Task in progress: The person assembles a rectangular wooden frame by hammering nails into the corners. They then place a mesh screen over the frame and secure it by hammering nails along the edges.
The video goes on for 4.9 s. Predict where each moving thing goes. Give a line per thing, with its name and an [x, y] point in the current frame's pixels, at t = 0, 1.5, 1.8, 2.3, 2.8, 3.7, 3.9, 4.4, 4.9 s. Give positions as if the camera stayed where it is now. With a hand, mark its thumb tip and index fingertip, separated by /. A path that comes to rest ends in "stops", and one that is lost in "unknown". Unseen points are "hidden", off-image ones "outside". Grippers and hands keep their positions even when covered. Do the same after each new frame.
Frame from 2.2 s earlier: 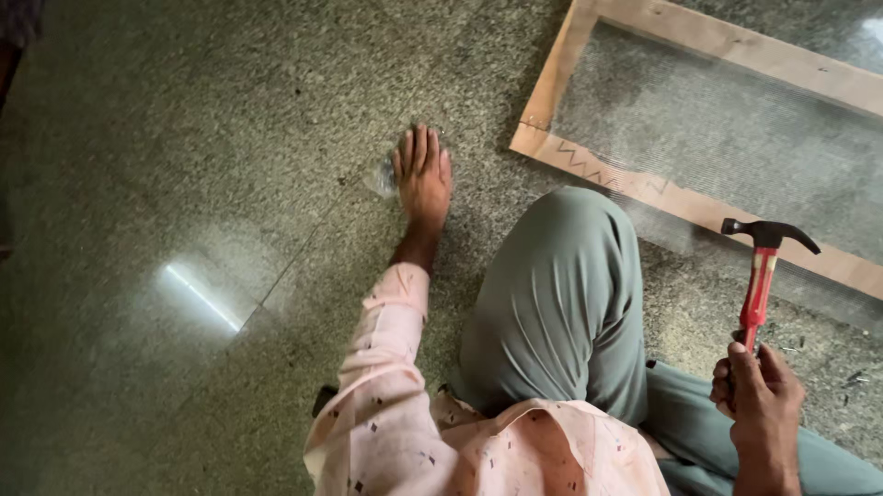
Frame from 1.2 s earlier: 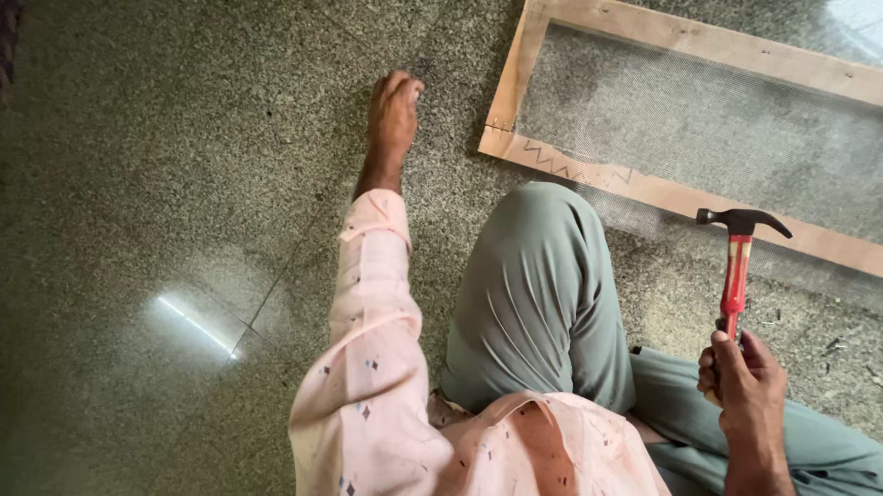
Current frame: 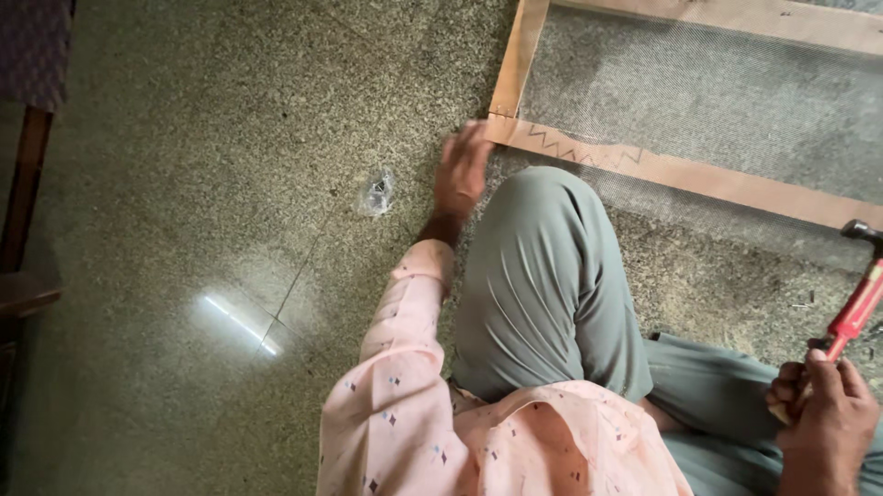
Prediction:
red-handled claw hammer: [858, 303] [846, 282] [870, 279] outside outside outside outside outside outside
wooden frame with mesh screen: [717, 96] [717, 96] [717, 96] [717, 96] [717, 96] [717, 96] [717, 96] [717, 96] outside
left hand: [469, 151]/[480, 137] [501, 149]/[509, 130] [501, 146]/[511, 124] [501, 148]/[510, 126] [497, 147]/[505, 127] [498, 144]/[508, 125] [498, 144]/[507, 123] [498, 146]/[509, 124] [463, 132]/[475, 117]
right hand: [815, 356]/[807, 362] [818, 331]/[804, 329] [852, 333]/[838, 333] [853, 318]/[838, 317] outside outside outside outside outside

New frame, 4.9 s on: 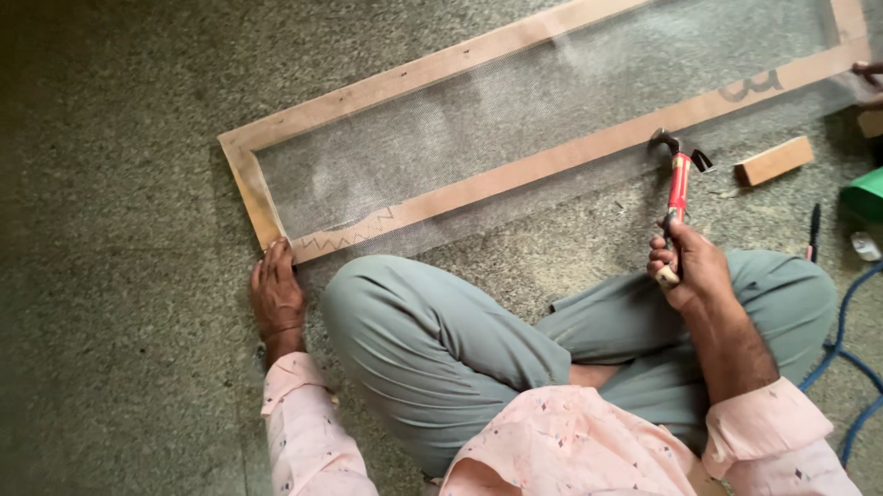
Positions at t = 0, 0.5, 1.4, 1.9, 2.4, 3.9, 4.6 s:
red-handled claw hammer: [677, 189] [621, 204] [601, 23] outside outside [552, 59] [543, 49]
left hand: [287, 266]/[290, 249] [272, 273]/[275, 257] [516, 34]/[510, 10] [512, 50]/[515, 20] [497, 26]/[495, 24] [508, 59]/[491, 38] [511, 70]/[492, 43]
right hand: [675, 222]/[665, 226] [624, 245]/[615, 248] [588, 94]/[600, 91] [530, 40]/[537, 22] [529, 38]/[541, 33] [572, 107]/[583, 66] [565, 104]/[571, 69]

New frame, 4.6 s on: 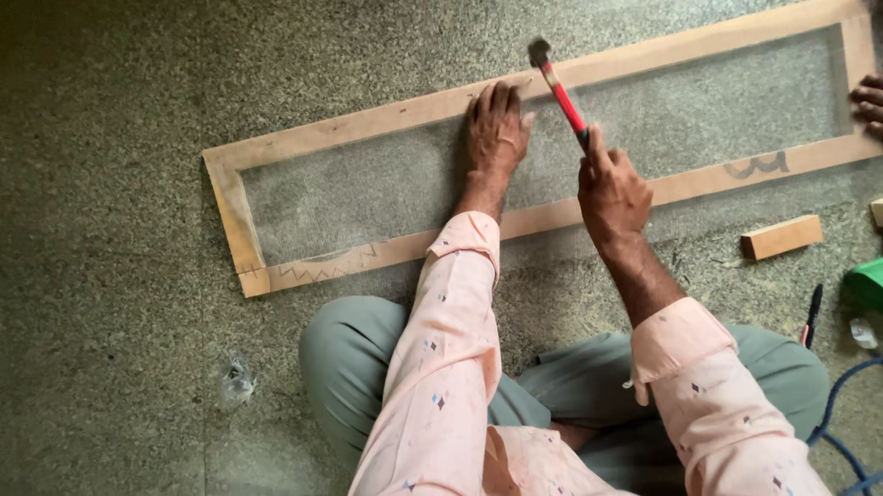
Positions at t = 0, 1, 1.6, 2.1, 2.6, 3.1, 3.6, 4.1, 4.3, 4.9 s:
red-handled claw hammer: [568, 109] [574, 121] [775, 219] [789, 224] [782, 218] [747, 149] [659, 92] [707, 75] [663, 77] [663, 74]
small metal nail: hidden hidden hidden hidden [731, 192] [677, 35] [653, 30] stops
left hand: [533, 121]/[515, 91] [529, 121]/[514, 94] [593, 192]/[588, 189] [611, 271]/[614, 266] [642, 195]/[643, 185] [611, 49]/[601, 43] [605, 53]/[598, 46] [605, 65]/[597, 55] [613, 83]/[600, 53] [614, 94]/[595, 53]
right hand: [585, 166]/[596, 133] [588, 169]/[600, 137] [744, 285]/[745, 265] [760, 283]/[767, 252] [754, 275]/[753, 266] [730, 216]/[735, 185] [663, 147]/[689, 115] [681, 134]/[717, 101] [660, 138]/[688, 102] [663, 132]/[687, 107]

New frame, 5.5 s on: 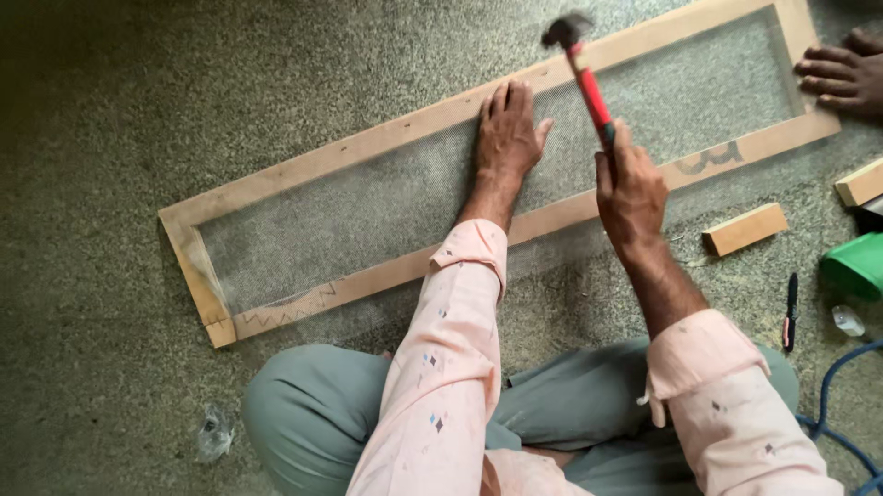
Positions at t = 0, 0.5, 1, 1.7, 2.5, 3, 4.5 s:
red-handled claw hammer: [590, 94] [730, 144] [782, 168] [821, 162] [831, 175] [822, 185] [668, 128]
wooden frame with mesh screen: [513, 154] [502, 162] [499, 169] [472, 175] [483, 179] stops
left hand: [549, 120]/[526, 82] [510, 101]/[490, 79] [502, 107]/[484, 84] [481, 114]/[463, 91] [592, 253]/[595, 255] [582, 306]/[583, 300] [579, 62]/[573, 60]
right hand: [601, 156]/[619, 124] [708, 212]/[706, 210] [750, 214]/[753, 217] [778, 212]/[776, 215] [786, 224]/[784, 228] [787, 224]/[784, 230] [661, 190]/[660, 176]

